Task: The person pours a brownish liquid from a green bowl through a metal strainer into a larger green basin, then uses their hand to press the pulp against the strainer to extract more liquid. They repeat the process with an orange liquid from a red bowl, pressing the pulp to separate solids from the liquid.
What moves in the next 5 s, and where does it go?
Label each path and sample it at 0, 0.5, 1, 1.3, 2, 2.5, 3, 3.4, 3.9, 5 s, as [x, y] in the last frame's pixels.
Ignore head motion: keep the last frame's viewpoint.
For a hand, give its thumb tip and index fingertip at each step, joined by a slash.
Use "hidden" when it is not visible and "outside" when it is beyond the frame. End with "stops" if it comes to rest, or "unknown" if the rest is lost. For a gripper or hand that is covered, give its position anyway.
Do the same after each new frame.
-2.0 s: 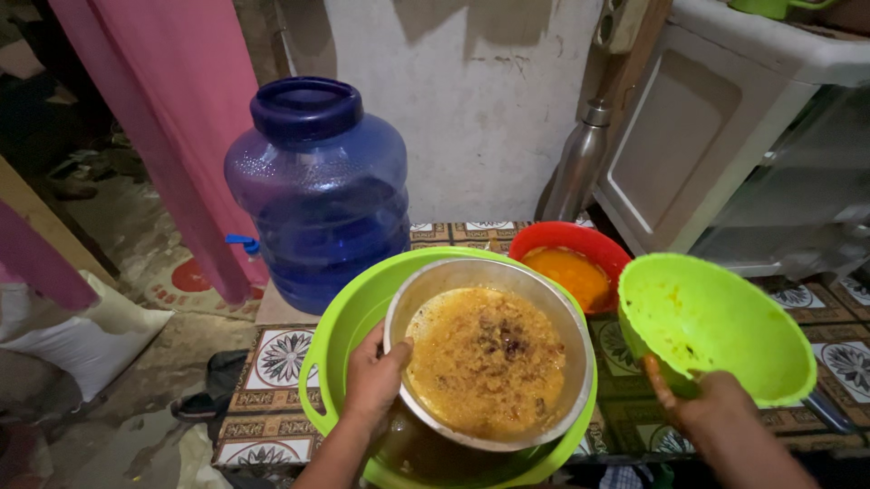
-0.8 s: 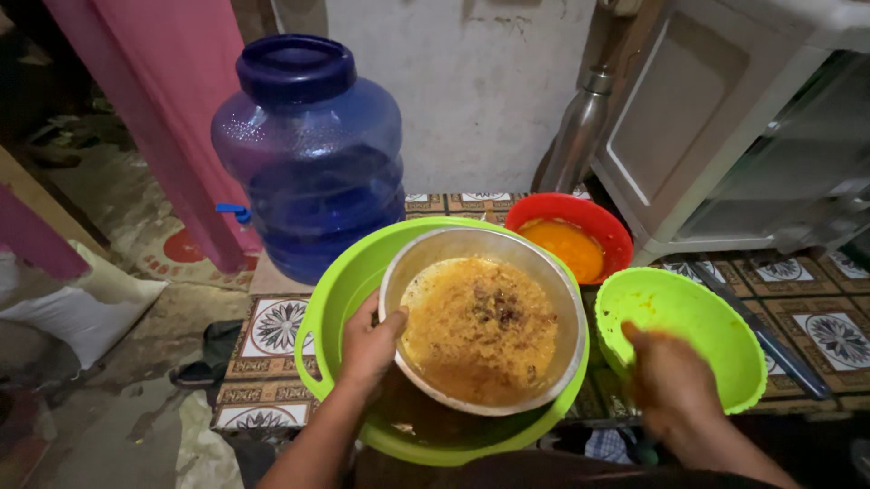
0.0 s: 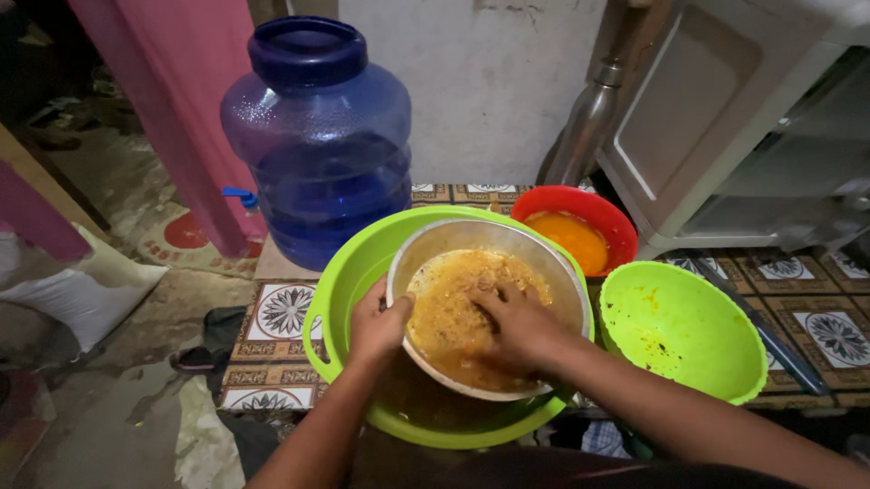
squeezed pulp lump: hidden hidden hidden [493, 302] [491, 292] hidden hidden hidden [501, 285] [513, 285]
right hand: [474, 361]/[478, 296] [504, 273]/[496, 287] [499, 300]/[491, 293] [504, 301]/[501, 301] [502, 280]/[508, 277] [476, 274]/[507, 290] [476, 264]/[501, 283] [487, 281]/[502, 299] [514, 256]/[494, 270] [522, 228]/[520, 251]

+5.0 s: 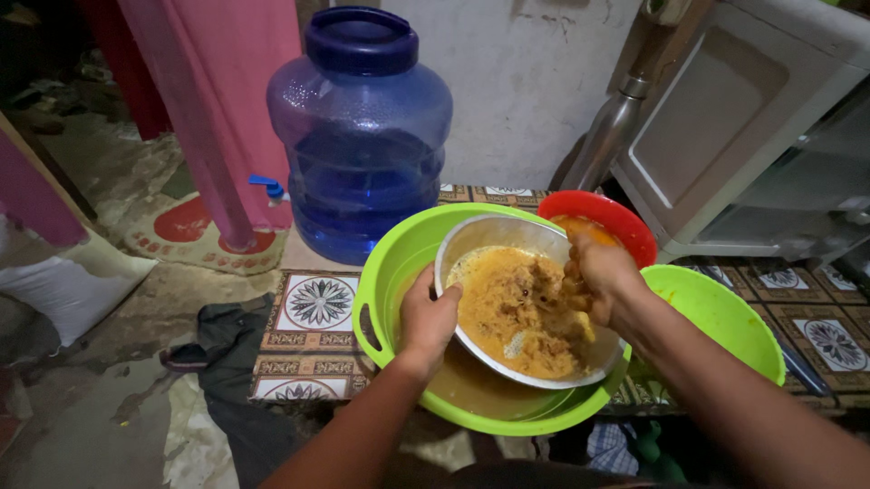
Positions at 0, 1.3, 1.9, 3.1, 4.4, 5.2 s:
loose brown pulp: [517, 314] [518, 315] [527, 310] [511, 305] [521, 338] [517, 336]
squeezed pulp lump: [571, 281] hidden [692, 344] [669, 334] stops
right hand: [571, 229]/[569, 251] [537, 269]/[536, 280] [688, 320]/[688, 324] [530, 255]/[537, 251] [541, 240]/[535, 262] [524, 242]/[532, 280]

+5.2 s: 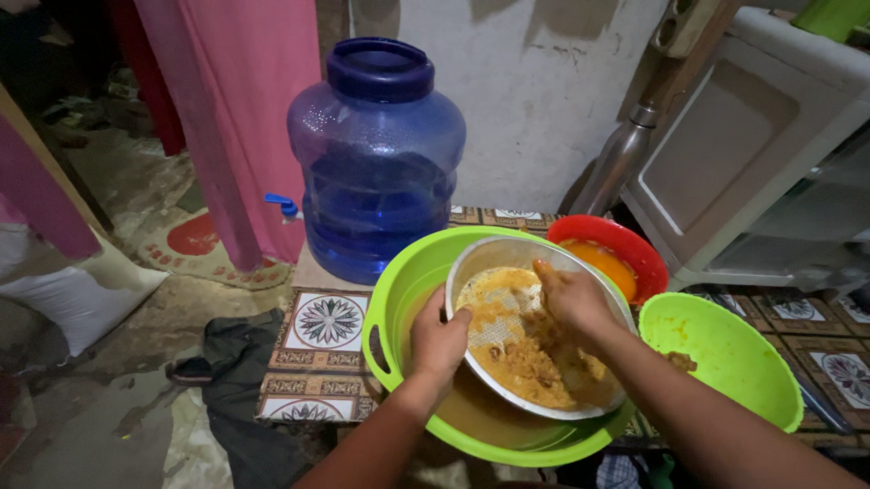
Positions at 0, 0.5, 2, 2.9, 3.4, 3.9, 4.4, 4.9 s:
squeezed pulp lump: [570, 291] [567, 288] hidden [582, 315] [582, 315] [580, 315] hidden hidden
right hand: [536, 266]/[544, 304] [577, 257]/[559, 269] [550, 276]/[554, 305] [570, 261]/[574, 284] [580, 259]/[576, 279] [579, 264]/[577, 283] [553, 292]/[563, 311] [649, 295]/[647, 297]

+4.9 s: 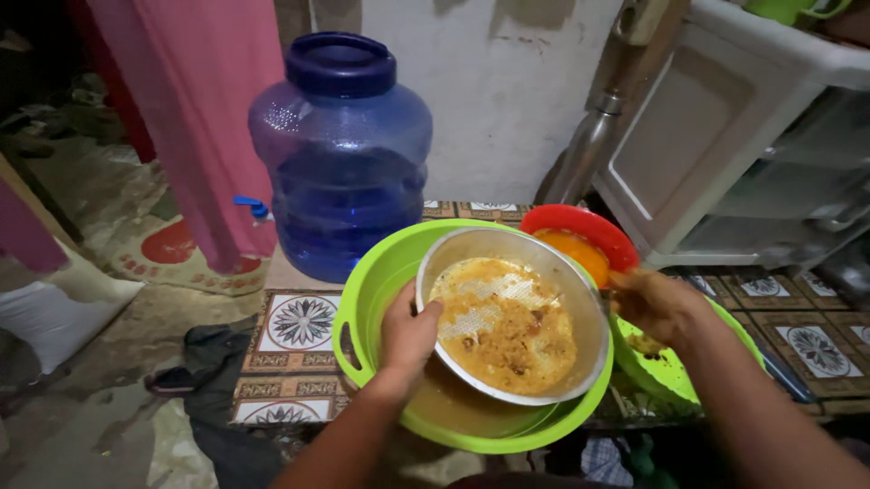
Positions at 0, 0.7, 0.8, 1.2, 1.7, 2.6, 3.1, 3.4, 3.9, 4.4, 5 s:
loose brown pulp: [510, 340] [508, 335] [503, 338] [493, 342] [494, 353] [498, 364] [491, 370] stops
squeezed pulp lump: hidden hidden hidden hidden hidden hidden [521, 307] [515, 301] [532, 295] [519, 308] [534, 290]
right hand: [616, 275]/[615, 277] [546, 316]/[549, 306] [530, 341]/[532, 326] [519, 304]/[521, 298] [455, 278]/[460, 262] [500, 387]/[492, 341] [525, 279]/[502, 292] [515, 291]/[499, 287] [522, 247]/[520, 286] [516, 253]/[514, 297] [532, 251]/[514, 271]

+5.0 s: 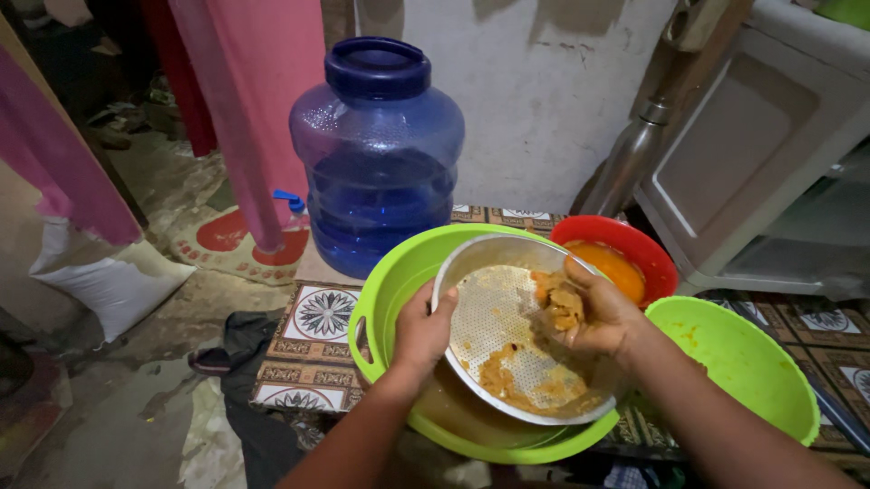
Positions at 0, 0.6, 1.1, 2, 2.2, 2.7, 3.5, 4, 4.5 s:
squeezed pulp lump: [563, 303] [571, 305] [563, 304] [573, 309] [574, 317] [579, 318] hidden hidden hidden
right hand: [563, 263]/[543, 282] [563, 254]/[563, 290] [568, 246]/[557, 289] [562, 275]/[545, 290] [567, 296]/[553, 303] [584, 255]/[573, 296] [555, 289]/[551, 319] [658, 304]/[657, 287] [625, 306]/[614, 299]

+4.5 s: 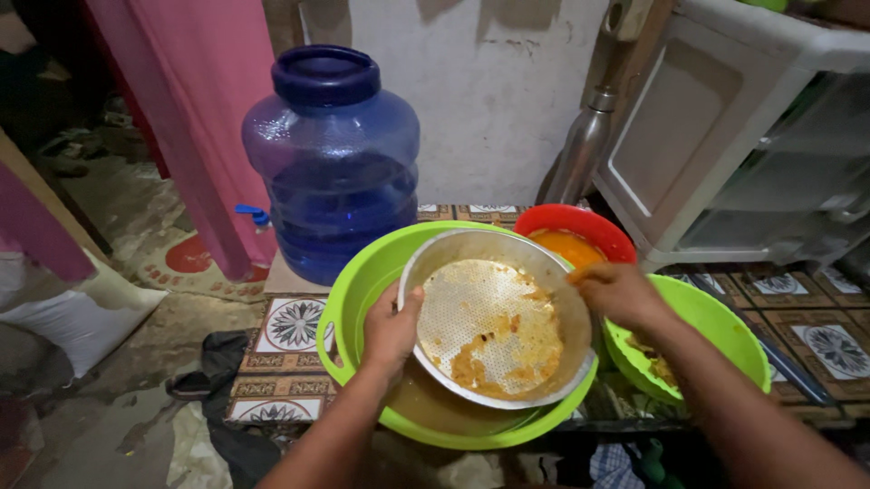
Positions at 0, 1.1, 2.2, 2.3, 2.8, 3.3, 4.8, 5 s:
loose brown pulp: [478, 368] [466, 364] [533, 376] [531, 383] [546, 347] [527, 376] [490, 358] [517, 324]
right hand: [583, 289]/[573, 284] [476, 346]/[462, 346] [464, 319]/[455, 299] [467, 347]/[459, 330] [460, 398]/[445, 382] [542, 385]/[544, 368] [471, 323]/[480, 366] [505, 291]/[500, 305]

